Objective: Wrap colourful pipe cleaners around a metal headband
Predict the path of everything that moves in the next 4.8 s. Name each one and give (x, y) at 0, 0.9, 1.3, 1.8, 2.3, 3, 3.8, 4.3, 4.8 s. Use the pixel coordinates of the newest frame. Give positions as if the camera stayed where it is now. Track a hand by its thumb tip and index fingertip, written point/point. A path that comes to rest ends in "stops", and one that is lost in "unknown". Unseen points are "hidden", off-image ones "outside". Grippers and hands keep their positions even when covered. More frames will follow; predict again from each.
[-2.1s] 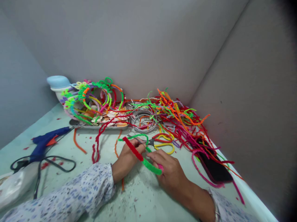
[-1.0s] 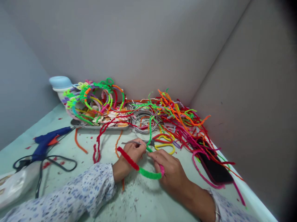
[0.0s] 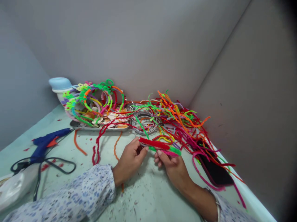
metal headband partly wrapped in red, green and pink: (173, 150) (165, 176) (164, 184) (162, 191) (162, 189) (196, 135) (179, 138) (160, 152) (179, 135)
green pipe cleaner: (144, 129) (136, 134) (135, 134) (133, 133) (132, 134) (146, 126) (128, 140) (127, 140) (135, 133)
left hand: (148, 147)/(150, 151) (146, 145)/(149, 145) (147, 145)/(150, 145) (148, 145)/(150, 145) (147, 145)/(149, 147) (152, 152)/(154, 155) (148, 147)/(146, 153) (144, 148)/(144, 153) (149, 147)/(150, 147)
right hand: (157, 149)/(154, 153) (160, 156)/(153, 149) (161, 156)/(153, 150) (162, 156)/(154, 149) (161, 157)/(153, 149) (168, 143)/(164, 139) (157, 151)/(152, 149) (154, 162)/(147, 153) (159, 150)/(154, 148)

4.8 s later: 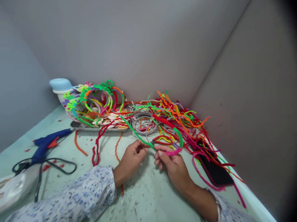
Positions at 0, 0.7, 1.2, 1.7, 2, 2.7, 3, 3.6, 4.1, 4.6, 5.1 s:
metal headband partly wrapped in red, green and pink: (179, 135) (176, 130) (176, 130) (177, 133) (175, 135) (173, 142) (171, 142) (167, 148) (171, 144) (166, 146) (163, 137)
green pipe cleaner: (135, 133) (142, 129) (145, 127) (147, 128) (146, 129) (142, 132) (142, 132) (140, 134) (140, 133) (137, 136) (133, 136)
left hand: (149, 148)/(150, 147) (151, 144)/(151, 146) (150, 145)/(149, 147) (150, 145)/(148, 148) (149, 146)/(148, 149) (148, 146)/(148, 150) (149, 145)/(147, 150) (147, 146)/(146, 150) (148, 146)/(147, 150) (147, 147)/(145, 151) (142, 149)/(141, 153)
right hand: (159, 151)/(154, 148) (160, 147)/(155, 147) (159, 148)/(154, 149) (157, 150)/(153, 150) (157, 151)/(153, 151) (156, 151)/(152, 151) (156, 152)/(152, 151) (155, 158)/(148, 155) (156, 152)/(152, 150) (155, 156)/(151, 152) (148, 152)/(148, 151)

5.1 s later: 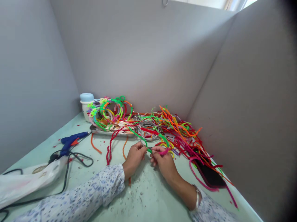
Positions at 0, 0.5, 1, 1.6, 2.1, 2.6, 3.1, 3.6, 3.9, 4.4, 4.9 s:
metal headband partly wrapped in red, green and pink: (164, 139) (163, 144) (159, 148) (158, 152) (162, 144) (157, 149) (163, 145) (156, 151) (165, 143) (167, 140) (173, 141)
green pipe cleaner: (141, 138) (140, 141) (137, 142) (134, 146) (142, 141) (142, 146) (144, 142) (141, 148) (145, 141) (147, 142) (150, 137)
left hand: (147, 148)/(147, 151) (147, 149)/(145, 153) (145, 150)/(143, 153) (145, 151)/(142, 158) (147, 149)/(145, 153) (146, 152)/(143, 156) (149, 150)/(146, 155) (147, 152)/(143, 157) (149, 150)/(147, 149) (150, 151)/(149, 139) (150, 150)/(145, 135)
right hand: (153, 150)/(152, 150) (153, 153)/(152, 151) (151, 155)/(150, 153) (152, 157)/(150, 156) (152, 154)/(152, 153) (152, 158)/(150, 156) (153, 155)/(153, 153) (153, 159)/(151, 157) (155, 155)/(154, 153) (156, 156)/(154, 153) (157, 153)/(156, 151)

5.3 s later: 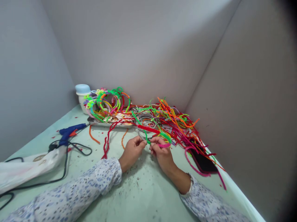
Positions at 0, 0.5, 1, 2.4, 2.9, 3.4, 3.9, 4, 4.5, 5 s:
metal headband partly wrapped in red, green and pink: (166, 136) (158, 145) (153, 150) (160, 142) (159, 145) (158, 146) (157, 146) (157, 146) (155, 147) (153, 147)
green pipe cleaner: (140, 125) (138, 126) (136, 128) (130, 136) (128, 139) (124, 143) stops
right hand: (152, 143)/(151, 142) (151, 147)/(149, 146) (149, 149)/(147, 148) (152, 145)/(151, 144) stops

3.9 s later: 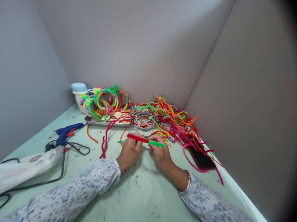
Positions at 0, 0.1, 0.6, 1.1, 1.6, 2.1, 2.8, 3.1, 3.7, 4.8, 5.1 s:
metal headband partly wrapped in red, green and pink: (155, 144) (156, 144) (153, 145) (152, 145) (158, 140) (174, 130) (160, 133) (151, 140) (145, 145) (171, 127) (171, 128)
green pipe cleaner: (123, 142) (123, 142) (123, 142) (123, 142) (123, 142) (133, 138) (128, 139) (127, 139) (126, 138) (141, 131) (145, 130)
left hand: (142, 139)/(144, 141) (143, 139)/(145, 141) (141, 140)/(143, 142) (142, 139)/(143, 143) (144, 139)/(144, 140) (149, 143)/(149, 146) (143, 140)/(142, 146) (143, 141)/(142, 147) (142, 143)/(140, 149) (146, 139)/(147, 142) (146, 139)/(149, 140)
right hand: (151, 143)/(149, 140) (151, 143)/(149, 140) (151, 143)/(149, 141) (151, 144)/(149, 142) (152, 141)/(151, 139) (155, 138)/(155, 136) (149, 143)/(148, 142) (150, 146)/(147, 144) (149, 150)/(146, 146) (152, 141)/(152, 139) (152, 141)/(152, 139)

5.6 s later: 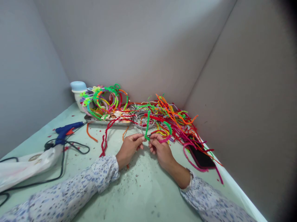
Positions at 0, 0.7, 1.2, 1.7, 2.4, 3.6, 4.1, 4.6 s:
metal headband partly wrapped in red, green and pink: (168, 126) (171, 127) (167, 128) (161, 131) (153, 136) (149, 145) (145, 153) (143, 155)
green pipe cleaner: (148, 126) (147, 127) (146, 126) (144, 128) (144, 134) (144, 125) (141, 127) (141, 130)
left hand: (146, 137)/(147, 139) (146, 137)/(148, 139) (146, 137)/(147, 139) (145, 138)/(145, 141) (144, 139)/(143, 143) (143, 140)/(142, 145) (144, 137)/(141, 143) (142, 139)/(139, 144)
right hand: (151, 141)/(151, 139) (152, 140)/(151, 138) (151, 141)/(151, 139) (150, 143)/(149, 141) (149, 146)/(145, 145) (149, 145)/(147, 143) (150, 144)/(147, 143) (149, 146)/(146, 145)

